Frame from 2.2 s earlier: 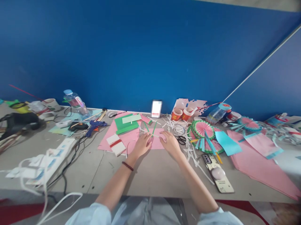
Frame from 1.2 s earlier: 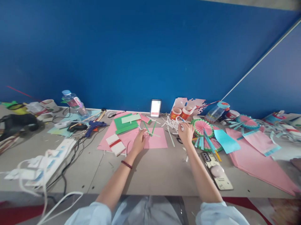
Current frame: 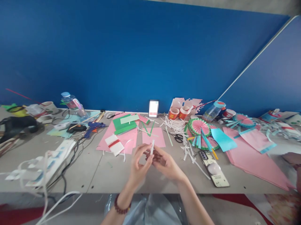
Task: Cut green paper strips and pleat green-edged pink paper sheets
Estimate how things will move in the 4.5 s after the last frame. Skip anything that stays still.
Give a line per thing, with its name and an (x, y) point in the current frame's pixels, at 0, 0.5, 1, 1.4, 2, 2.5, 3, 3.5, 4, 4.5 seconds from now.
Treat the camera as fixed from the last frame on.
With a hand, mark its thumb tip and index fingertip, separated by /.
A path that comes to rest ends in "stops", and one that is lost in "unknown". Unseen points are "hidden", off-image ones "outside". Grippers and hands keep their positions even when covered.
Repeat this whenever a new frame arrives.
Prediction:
roll of white double-sided tape: (152, 150) (155, 154) (154, 156) (155, 156) (155, 156) (154, 155) (158, 161) (160, 149) stops
left hand: (150, 155)/(151, 146) (150, 163)/(151, 160) (152, 165)/(153, 161) (152, 164)/(154, 164) (152, 166)/(155, 163) (150, 164)/(151, 165) (145, 159)/(147, 161) (149, 160)/(149, 153) stops
right hand: (153, 163)/(150, 146) (151, 169)/(150, 152) (154, 170)/(150, 154) (154, 169)/(149, 155) (154, 170)/(151, 155) (157, 164)/(155, 152) (155, 162)/(153, 164) (153, 146)/(152, 148) (149, 146)/(149, 147) (149, 147)/(149, 147)

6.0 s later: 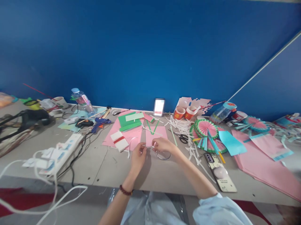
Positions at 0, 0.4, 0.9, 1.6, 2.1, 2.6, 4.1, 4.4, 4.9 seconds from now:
left hand: (145, 148)/(146, 144) (145, 147)/(147, 143) (143, 148)/(143, 142) (146, 154)/(147, 148) stops
right hand: (154, 150)/(152, 147) (152, 150)/(151, 147) (151, 144)/(151, 146) stops

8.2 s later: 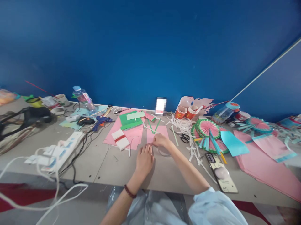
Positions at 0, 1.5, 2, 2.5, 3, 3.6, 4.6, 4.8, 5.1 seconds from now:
right hand: (153, 144)/(155, 145) (157, 145)/(156, 144) (158, 145)/(156, 144) (157, 145)/(159, 144) (158, 145)/(159, 145) (159, 145)/(159, 145) (161, 147)/(164, 150) (161, 146)/(164, 149) (162, 146)/(162, 147)

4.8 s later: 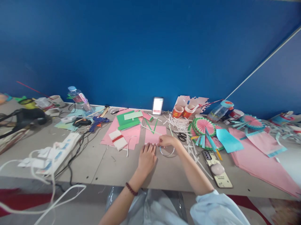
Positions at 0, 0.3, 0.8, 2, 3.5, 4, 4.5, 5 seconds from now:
roll of white double-sided tape: (167, 150) (167, 151) (167, 150) (168, 150) (169, 150) (170, 151) (171, 152) (173, 152)
left hand: (153, 154)/(155, 145) (153, 154)/(156, 144) (152, 153)/(156, 144) (156, 155)/(157, 146) (158, 155)/(158, 146) stops
right hand: (158, 145)/(161, 148) (159, 145)/(160, 146) (160, 146)/(161, 147) (161, 146)/(163, 147) (164, 147)/(164, 145) (163, 147)/(165, 148) (164, 145)/(166, 149) (165, 146)/(168, 149)

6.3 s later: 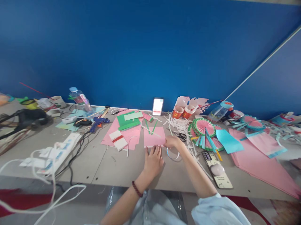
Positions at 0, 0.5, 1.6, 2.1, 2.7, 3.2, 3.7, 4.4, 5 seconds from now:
roll of white double-sided tape: (174, 153) (175, 152) hidden (175, 152) (175, 152) (175, 153) (171, 151) (167, 153) (167, 152)
small pink paper sheet: (155, 137) (155, 137) (155, 137) (155, 137) (155, 137) (154, 139) (158, 140) (166, 138) (167, 139)
left hand: (160, 157)/(162, 146) (162, 155)/(164, 145) (165, 155)/(166, 145) (164, 155)/(166, 145) (164, 152)/(165, 147) (164, 147)/(165, 147) (163, 147)/(167, 145) (161, 146)/(165, 144) (163, 144)/(164, 144)

